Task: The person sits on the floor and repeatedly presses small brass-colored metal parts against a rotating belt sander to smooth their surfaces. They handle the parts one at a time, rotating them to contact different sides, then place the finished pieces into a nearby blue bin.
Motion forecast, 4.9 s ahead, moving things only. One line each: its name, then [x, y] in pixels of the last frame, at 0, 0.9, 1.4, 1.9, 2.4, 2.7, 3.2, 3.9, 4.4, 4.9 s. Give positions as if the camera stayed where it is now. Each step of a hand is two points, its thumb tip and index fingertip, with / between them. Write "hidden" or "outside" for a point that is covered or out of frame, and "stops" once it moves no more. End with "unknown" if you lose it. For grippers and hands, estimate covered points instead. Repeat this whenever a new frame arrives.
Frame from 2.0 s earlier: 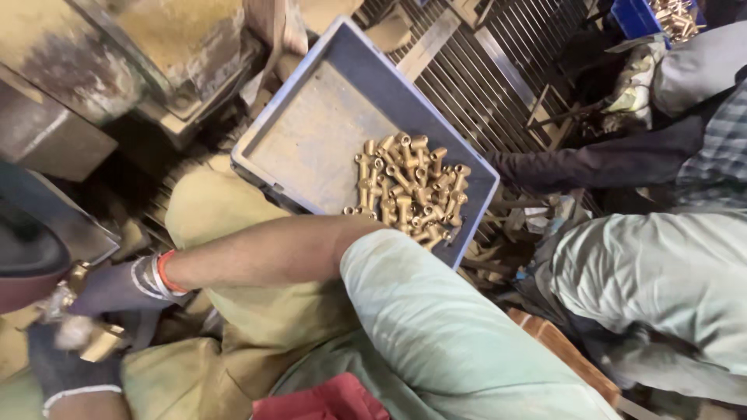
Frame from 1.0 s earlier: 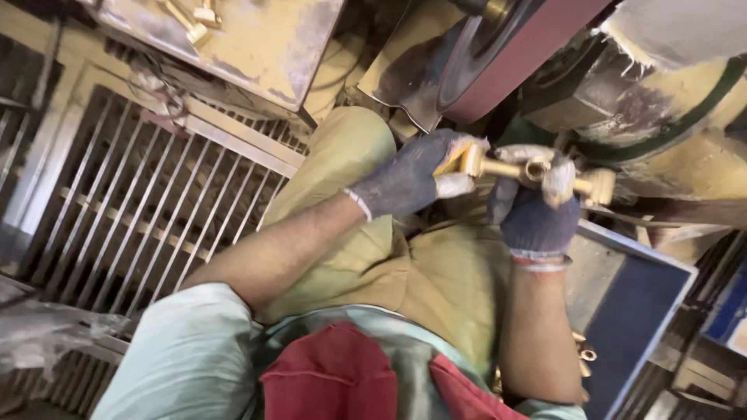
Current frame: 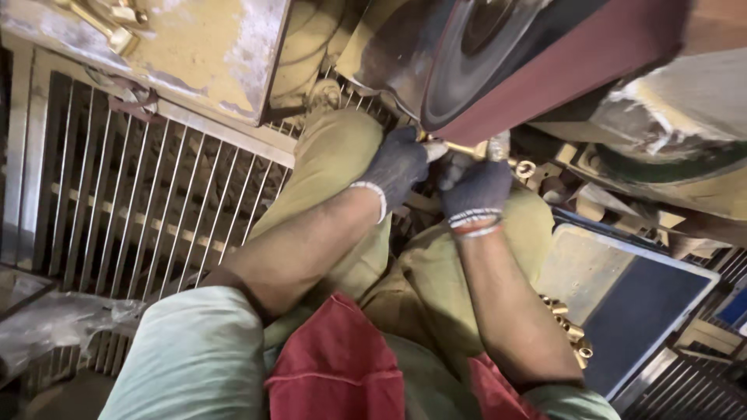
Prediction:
brass pipe fitting with T-shaped ends: [479, 153] [553, 284] [488, 146] [482, 148] [501, 177] [462, 253] [470, 211] [426, 171] [460, 210] [448, 185]
left hand: [441, 149]/[446, 150] [471, 253]/[473, 243] [446, 158]/[450, 152] [447, 143]/[448, 144] [455, 184]/[449, 167] [438, 249]/[442, 196] [475, 226]/[494, 192] [442, 146]/[443, 135] [468, 215]/[486, 186] [457, 154]/[459, 146]
right hand: [499, 133]/[473, 129] [542, 274]/[523, 232] [495, 120]/[478, 132] [493, 125]/[480, 124] [516, 157]/[494, 151] [443, 253]/[442, 223] [447, 226]/[452, 202] [409, 177]/[408, 161] [433, 219]/[442, 208] [429, 197]/[431, 175]

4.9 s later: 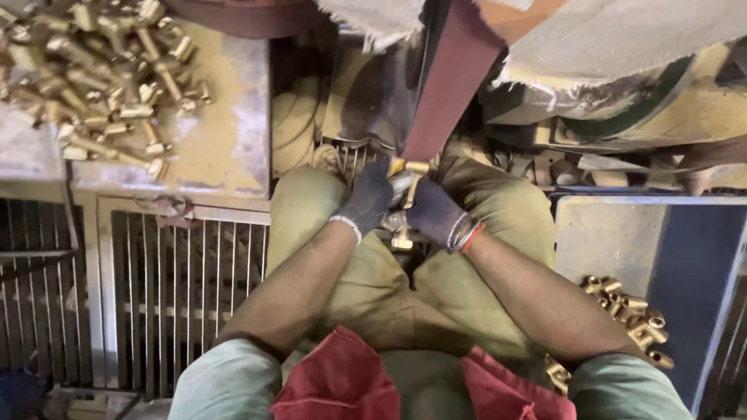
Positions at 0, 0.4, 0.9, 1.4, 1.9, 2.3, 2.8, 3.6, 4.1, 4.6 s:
brass pipe fitting with T-shaped ends: [409, 203] [402, 189] [405, 193] [399, 203] [405, 190] [396, 208] [403, 199] [411, 215] [410, 213] [401, 210]
left hand: [411, 174]/[413, 166] [398, 158]/[404, 160] [401, 175]/[398, 162] [397, 170]/[399, 167] [394, 185]/[387, 166] [393, 175]/[397, 173] [398, 169]/[403, 163] [402, 196]/[401, 172] [422, 212]/[412, 187] [397, 176]/[400, 169]
right hand: [389, 219]/[386, 200] [387, 191]/[379, 180] [392, 204]/[396, 189] [385, 210]/[377, 194] [398, 208]/[392, 199] [380, 220]/[375, 206] [386, 211]/[384, 196] [391, 245]/[382, 213] [399, 221]/[398, 200] [387, 226]/[384, 204]

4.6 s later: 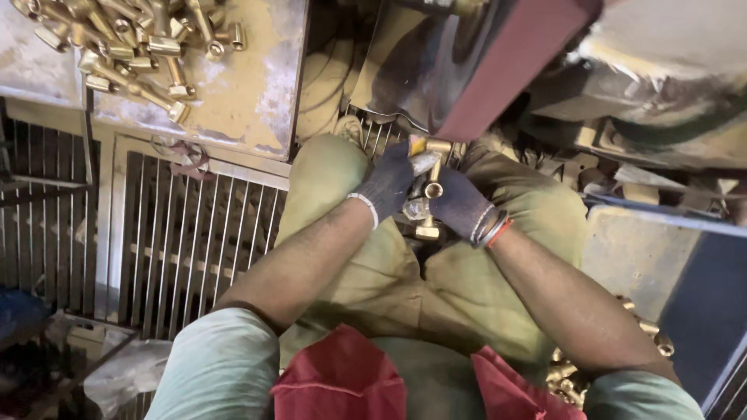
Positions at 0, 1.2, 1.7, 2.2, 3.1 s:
brass pipe fitting with T-shaped ends: [433, 189] [434, 179] [434, 170] [442, 168] [510, 271]
left hand: [434, 153]/[438, 147] [444, 147]/[446, 141] [435, 139]/[437, 138] [444, 149]/[439, 132] [445, 240]/[475, 201]
right hand: [417, 202]/[417, 180] [423, 188]/[422, 161] [431, 181]/[425, 176] [423, 186]/[431, 162] [530, 291]/[492, 256]

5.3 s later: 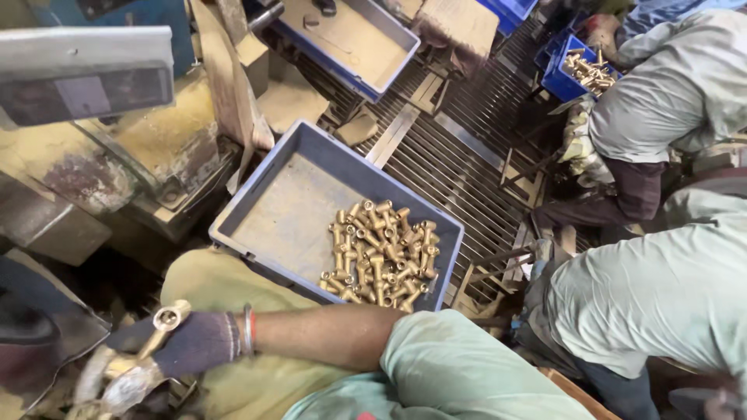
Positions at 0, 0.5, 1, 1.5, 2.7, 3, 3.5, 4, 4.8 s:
brass pipe fitting with T-shaped ends: [134, 364] [147, 366] [186, 387] [108, 369] [98, 418] outside outside outside hidden
left hand: [146, 396]/[139, 387] [155, 396]/[154, 381] outside/[145, 407] [112, 402]/[111, 396] outside outside outside outside outside
right hand: [148, 376]/[121, 354] [131, 357]/[124, 379] [163, 414]/[154, 410] [82, 364]/[93, 374] outside outside outside [208, 331]/[202, 320] [348, 251]/[357, 242]

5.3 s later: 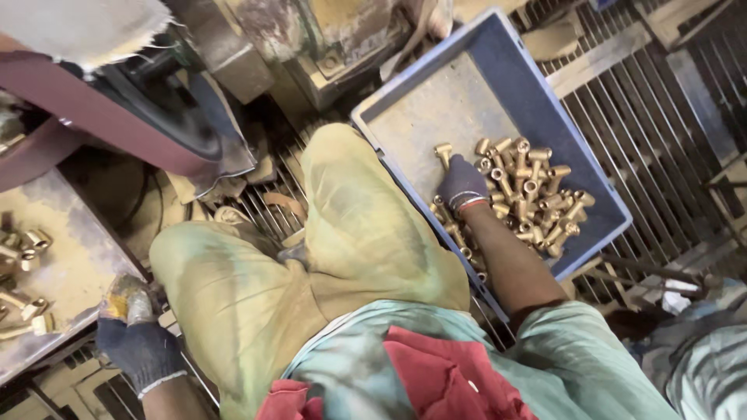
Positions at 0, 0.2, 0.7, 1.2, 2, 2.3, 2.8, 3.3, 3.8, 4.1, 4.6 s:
brass pipe fitting with T-shaped ends: [449, 173] [451, 150] [277, 247] [251, 213] [255, 221] [255, 218] [254, 222] [255, 220] [248, 229] [256, 223] [226, 222]
left hand: [145, 291]/[134, 278] [141, 285]/[135, 268] [256, 250]/[238, 215] [234, 200]/[231, 188] [240, 222]/[229, 199] [230, 216]/[223, 191] [245, 190]/[251, 185] [240, 193]/[242, 185] [235, 204]/[236, 192] [243, 193]/[248, 191] [202, 215]/[203, 196]
right hand: [448, 176]/[455, 167] [439, 162]/[443, 149] [279, 279]/[260, 254] [249, 230]/[242, 216] [271, 229]/[261, 221] [270, 225]/[264, 220] [228, 237]/[220, 222] [246, 242]/[230, 223] [233, 257]/[220, 242] [227, 233]/[224, 228] [226, 244]/[210, 219]

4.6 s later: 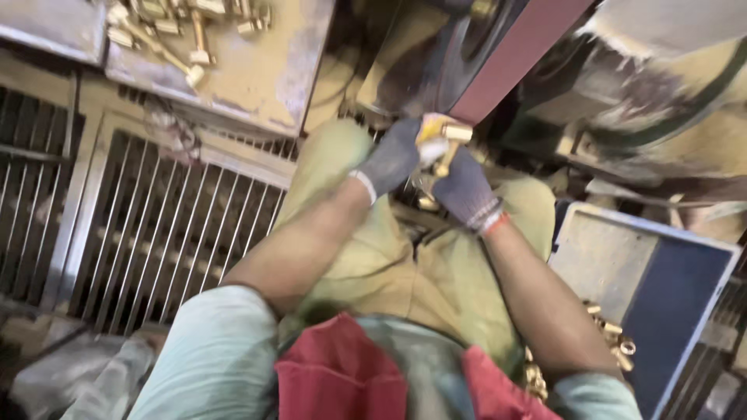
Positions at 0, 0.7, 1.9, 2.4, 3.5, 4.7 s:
brass pipe fitting with T-shaped ends: [442, 167] [454, 180] [442, 172] [435, 174] [431, 181] [482, 143]
left hand: [442, 147]/[453, 136] [458, 167]/[471, 148] [446, 154]/[444, 139] [440, 148]/[444, 149] [430, 158]/[438, 147] [448, 155]/[447, 152]
right hand: [419, 178]/[428, 151] [441, 195]/[439, 177] [431, 183]/[439, 167] [415, 178]/[414, 160] [427, 189]/[426, 184] [501, 114]/[472, 138]

